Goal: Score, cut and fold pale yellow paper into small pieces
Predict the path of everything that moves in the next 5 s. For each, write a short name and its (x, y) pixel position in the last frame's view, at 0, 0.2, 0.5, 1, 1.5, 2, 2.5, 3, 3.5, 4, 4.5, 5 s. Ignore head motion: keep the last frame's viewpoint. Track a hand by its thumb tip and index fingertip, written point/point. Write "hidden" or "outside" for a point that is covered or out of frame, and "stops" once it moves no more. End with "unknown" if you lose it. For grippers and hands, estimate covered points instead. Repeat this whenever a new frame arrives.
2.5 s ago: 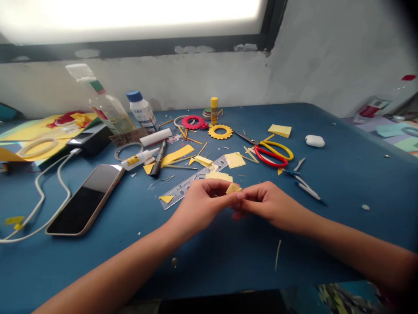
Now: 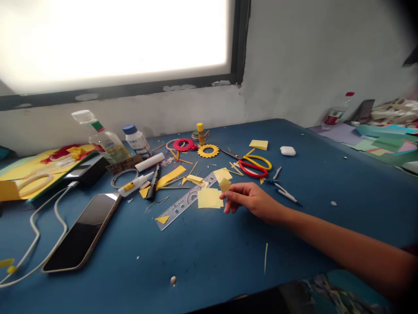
small folded pale yellow paper: (225, 184) (217, 192) (210, 197) (217, 210) (209, 198) (212, 206) (217, 203) (218, 203) (218, 212) (220, 220) (221, 231) (220, 217)
right hand: (223, 194)/(219, 201) (216, 204)/(214, 212) (214, 198)/(214, 198) (214, 201)/(217, 206) (214, 207)/(211, 201) (223, 205)/(215, 202) (222, 205)/(216, 203) (222, 206)/(218, 199) (222, 211)/(218, 212) (224, 214)/(222, 219) (224, 224)/(227, 228) (224, 214)/(225, 219)

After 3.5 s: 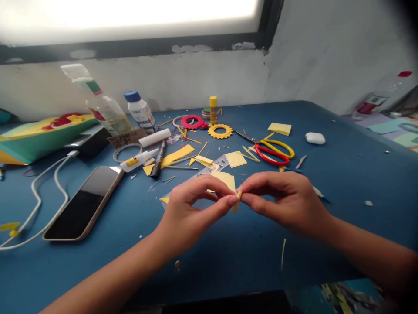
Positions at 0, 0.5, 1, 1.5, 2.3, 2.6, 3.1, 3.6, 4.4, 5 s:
small folded pale yellow paper: (237, 200) (239, 209) (238, 222) (238, 205) (239, 202) (237, 211) (236, 214) (236, 199) (237, 197) (240, 204)
left hand: (237, 201)/(237, 200) (241, 207)/(244, 205) (244, 215)/(243, 213) (238, 203)/(238, 199) (231, 202)/(241, 202) (233, 205)/(238, 203) (239, 208)/(239, 206) (235, 207)/(241, 206) (235, 206)/(239, 199) (238, 211)/(243, 208)
right hand: (242, 199)/(236, 199) (243, 202)/(241, 208) (242, 214)/(246, 220) (243, 202)/(244, 209) (239, 200)/(237, 203) (239, 212)/(237, 205) (240, 207)/(241, 209) (240, 203)/(239, 202) (238, 194)/(241, 197) (242, 211)/(240, 207)

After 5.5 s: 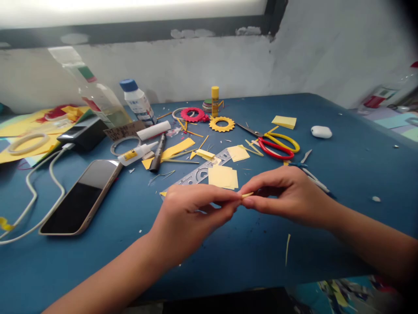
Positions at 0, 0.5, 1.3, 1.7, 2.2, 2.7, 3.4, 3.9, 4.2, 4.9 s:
small folded pale yellow paper: (246, 195) (235, 197) (232, 180) (230, 189) (239, 191) (238, 192) (243, 193) (232, 178) (236, 190) (236, 192)
left hand: (234, 206)/(244, 204) (237, 208)/(247, 196) (235, 196)/(232, 174) (238, 200)/(237, 182) (234, 199)/(241, 195) (236, 199)/(243, 197) (236, 198)/(248, 196) (226, 185)/(227, 180) (236, 194)/(239, 181) (239, 196)/(240, 199)
right hand: (244, 206)/(238, 202) (239, 198)/(237, 203) (240, 184)/(240, 192) (239, 192)/(238, 196) (244, 197)/(240, 194) (242, 197)/(240, 198) (245, 196)/(240, 197) (247, 188)/(239, 180) (244, 194)/(245, 210) (245, 193)/(249, 218)

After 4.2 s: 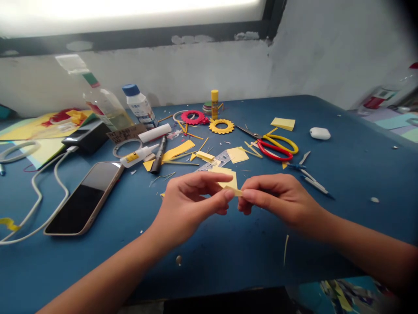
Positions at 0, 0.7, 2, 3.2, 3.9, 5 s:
small folded pale yellow paper: (234, 191) (234, 193) (237, 198) (229, 189) (222, 183) (223, 176)
left hand: (234, 195)/(236, 182) (237, 197)/(238, 199) (237, 209)/(241, 192) (231, 192)/(236, 180) (227, 189)/(233, 173) (223, 172)/(222, 169)
right hand: (242, 195)/(243, 211) (243, 194)/(247, 218) (248, 205)/(245, 209) (238, 200)/(228, 184) (233, 189)/(227, 184) (239, 162)/(230, 171)

